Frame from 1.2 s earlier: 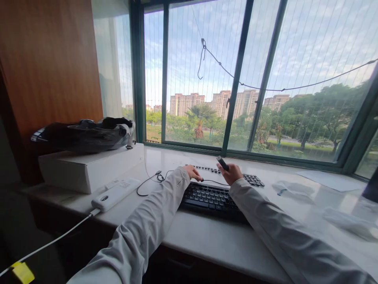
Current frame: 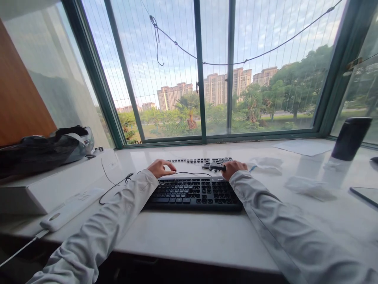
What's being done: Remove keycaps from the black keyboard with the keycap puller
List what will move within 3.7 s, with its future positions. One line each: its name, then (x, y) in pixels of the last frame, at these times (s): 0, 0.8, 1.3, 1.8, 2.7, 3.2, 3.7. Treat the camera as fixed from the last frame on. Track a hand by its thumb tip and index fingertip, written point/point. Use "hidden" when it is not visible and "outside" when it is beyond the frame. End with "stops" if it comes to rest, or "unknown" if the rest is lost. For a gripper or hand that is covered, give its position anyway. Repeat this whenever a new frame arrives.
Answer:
keycap puller with black handle: (217, 167) (218, 167) (218, 168) (218, 167) (225, 161) (211, 149) (183, 159)
left hand: (175, 172)/(176, 171) (186, 161)/(185, 161) (185, 162)/(184, 162) (184, 161)/(183, 161) (155, 172)/(155, 175) (162, 180)/(162, 181) (162, 184)/(164, 181)
right hand: (222, 170)/(224, 171) (223, 169)/(225, 170) (223, 169)/(224, 170) (224, 170)/(225, 170) (227, 165)/(226, 165) (201, 147)/(204, 161) (178, 153)/(177, 164)

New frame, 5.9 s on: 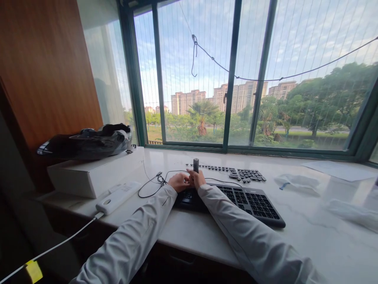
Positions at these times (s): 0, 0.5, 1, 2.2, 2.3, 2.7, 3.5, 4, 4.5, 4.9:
keycap puller with black handle: (196, 166) (195, 168) hidden (251, 179) stops
left hand: (194, 186)/(190, 187) (193, 186)/(187, 187) (191, 182)/(187, 184) (188, 174)/(187, 171) (187, 174)/(186, 172) (186, 178)/(185, 174) (195, 170)/(195, 168) (206, 165)/(206, 165) (207, 168)/(206, 168) (207, 169)/(206, 168)

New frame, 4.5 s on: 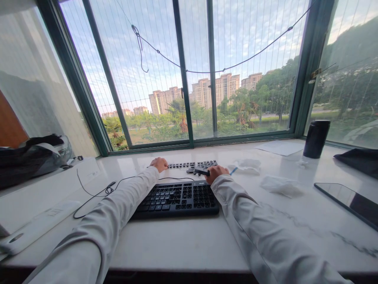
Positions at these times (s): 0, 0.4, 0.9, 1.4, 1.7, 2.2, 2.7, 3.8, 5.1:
keycap puller with black handle: (202, 172) (202, 172) (202, 172) (202, 171) (203, 171) (205, 171) (207, 171) (166, 158) hidden
left hand: (167, 168)/(167, 167) (167, 168)/(167, 167) (168, 167)/(167, 167) (167, 166)/(165, 165) (156, 170)/(154, 170) (140, 185)/(142, 182) (138, 193)/(143, 188) stops
right hand: (205, 176)/(206, 174) (205, 175)/(206, 175) (206, 175)/(206, 175) (206, 175)/(207, 176) (206, 174)/(206, 174) (207, 173)/(208, 174) (207, 173)/(209, 174) (158, 157)/(161, 166) unknown

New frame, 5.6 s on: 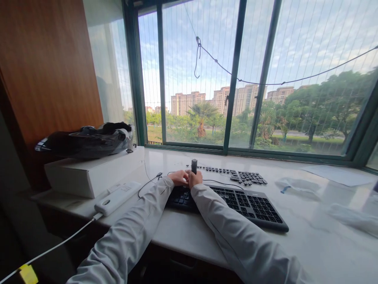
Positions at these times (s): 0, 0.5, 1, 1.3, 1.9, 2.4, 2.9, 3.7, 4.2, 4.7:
keycap puller with black handle: (194, 167) (183, 173) (191, 186) (239, 187) (259, 183) stops
small black keycap: hidden hidden hidden (190, 174) (190, 172) (182, 170) (187, 171) (188, 174) (192, 173) hidden
right hand: (187, 171)/(188, 175) (180, 176)/(180, 182) (196, 187)/(198, 186) (245, 187)/(245, 190) (264, 184)/(262, 186) (260, 187)/(259, 187) stops

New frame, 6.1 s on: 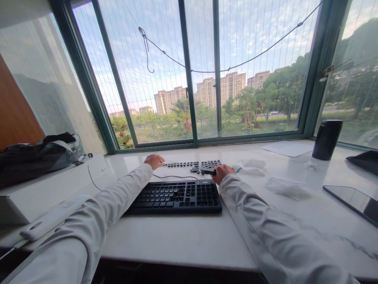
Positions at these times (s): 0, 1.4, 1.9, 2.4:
keycap puller with black handle: (209, 171) (186, 158) (159, 164) hidden
left hand: (165, 164)/(164, 162) (140, 189)/(144, 186) stops
right hand: (213, 173)/(213, 175) (176, 159)/(181, 169) (151, 165)/(154, 172) unknown

